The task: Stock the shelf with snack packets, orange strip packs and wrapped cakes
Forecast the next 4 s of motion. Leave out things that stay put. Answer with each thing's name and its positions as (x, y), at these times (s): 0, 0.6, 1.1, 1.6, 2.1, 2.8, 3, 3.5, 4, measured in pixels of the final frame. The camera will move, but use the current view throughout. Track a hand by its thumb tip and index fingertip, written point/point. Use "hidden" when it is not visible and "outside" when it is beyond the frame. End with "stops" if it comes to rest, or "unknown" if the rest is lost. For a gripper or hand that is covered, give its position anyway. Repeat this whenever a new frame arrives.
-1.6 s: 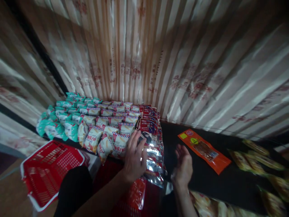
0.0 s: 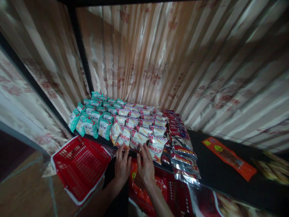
left hand: (128, 157)/(130, 148) (123, 150)/(121, 142) (121, 146)/(119, 143) (117, 148)/(116, 144) (117, 148)/(117, 145) (118, 147)/(119, 145) (118, 147)/(120, 146) (116, 144)/(116, 138) (118, 132)/(116, 124)
right hand: (138, 154)/(139, 144) (138, 155)/(140, 144) (136, 154)/(139, 143) (137, 153)/(139, 142) (138, 162)/(137, 150) (128, 127)/(127, 127) (127, 127)/(127, 127) (127, 125)/(126, 125) (128, 124)/(127, 125)

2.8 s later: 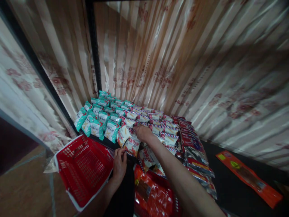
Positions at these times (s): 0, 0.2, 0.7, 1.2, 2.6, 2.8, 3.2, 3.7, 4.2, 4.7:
white snack packet with striped edge: (147, 157) (147, 157) (147, 157) (147, 157) (147, 157) (147, 157) (153, 163) (150, 161) (147, 150) (146, 147)
white snack packet with striped edge: (133, 144) (133, 144) (134, 141) (134, 141) (131, 137) stops
left hand: (124, 153)/(126, 151) (124, 153)/(126, 151) (122, 148)/(122, 143) (125, 136)/(124, 127) (127, 138)/(121, 128) (127, 138)/(121, 128) (127, 142)/(123, 131) stops
right hand: (137, 132)/(135, 131) (135, 132)/(135, 131) (136, 129)/(134, 129) (137, 129)/(135, 130) (143, 133)/(141, 128) (161, 183)/(161, 186) (146, 171)/(152, 166) (149, 168)/(153, 162) (149, 155)/(152, 147) (151, 153)/(155, 143)

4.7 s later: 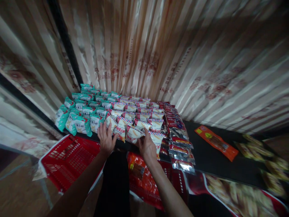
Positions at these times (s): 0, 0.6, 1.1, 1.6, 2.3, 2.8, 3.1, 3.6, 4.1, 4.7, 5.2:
white snack packet with striped edge: (156, 143) (156, 143) (152, 144) (158, 142) (152, 139) (152, 138) (152, 137) stops
left hand: (118, 134)/(111, 124) (133, 150)/(139, 144) (132, 147)/(137, 142) (132, 146)/(137, 141) (132, 147)/(139, 141) (134, 148)/(138, 140) (134, 146)/(139, 140) (133, 147)/(137, 139) (122, 138)/(117, 128) (123, 137)/(120, 127) (122, 139)/(120, 129)
right hand: (141, 139)/(144, 130) (143, 141)/(146, 135) (152, 150)/(162, 142) (154, 147)/(170, 140) (150, 146)/(163, 139) (145, 144)/(157, 136) (144, 142)/(156, 134) (136, 142)/(142, 133) (133, 141)/(142, 132) stops

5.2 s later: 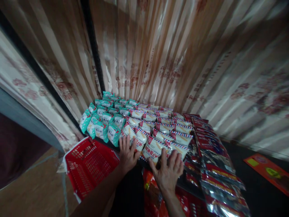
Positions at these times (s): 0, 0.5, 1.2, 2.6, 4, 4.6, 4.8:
left hand: (137, 152)/(136, 140) (111, 137)/(103, 129) unknown
right hand: (150, 158)/(164, 149) (150, 161)/(163, 153) (125, 145)/(126, 134) (112, 142)/(109, 133) (133, 163)/(133, 149) (162, 188)/(162, 173) outside/(171, 198)

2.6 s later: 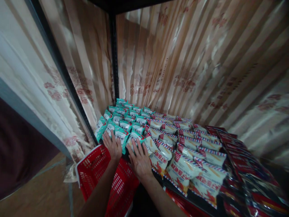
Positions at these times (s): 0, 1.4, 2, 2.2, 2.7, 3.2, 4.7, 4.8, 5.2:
left hand: (118, 139)/(112, 131) (124, 148)/(117, 137) outside/(189, 202) outside outside outside unknown
right hand: (131, 155)/(127, 145) (159, 185)/(159, 168) outside/(200, 204) outside outside outside outside unknown

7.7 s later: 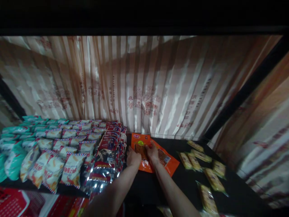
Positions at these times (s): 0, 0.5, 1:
orange strip pack: (142, 151) (137, 142) (134, 142)
left hand: (137, 155)/(130, 147) (139, 150)/(137, 146) (139, 153)/(135, 148)
right hand: (147, 145)/(147, 144) (143, 138)/(142, 136) (143, 139)/(141, 136)

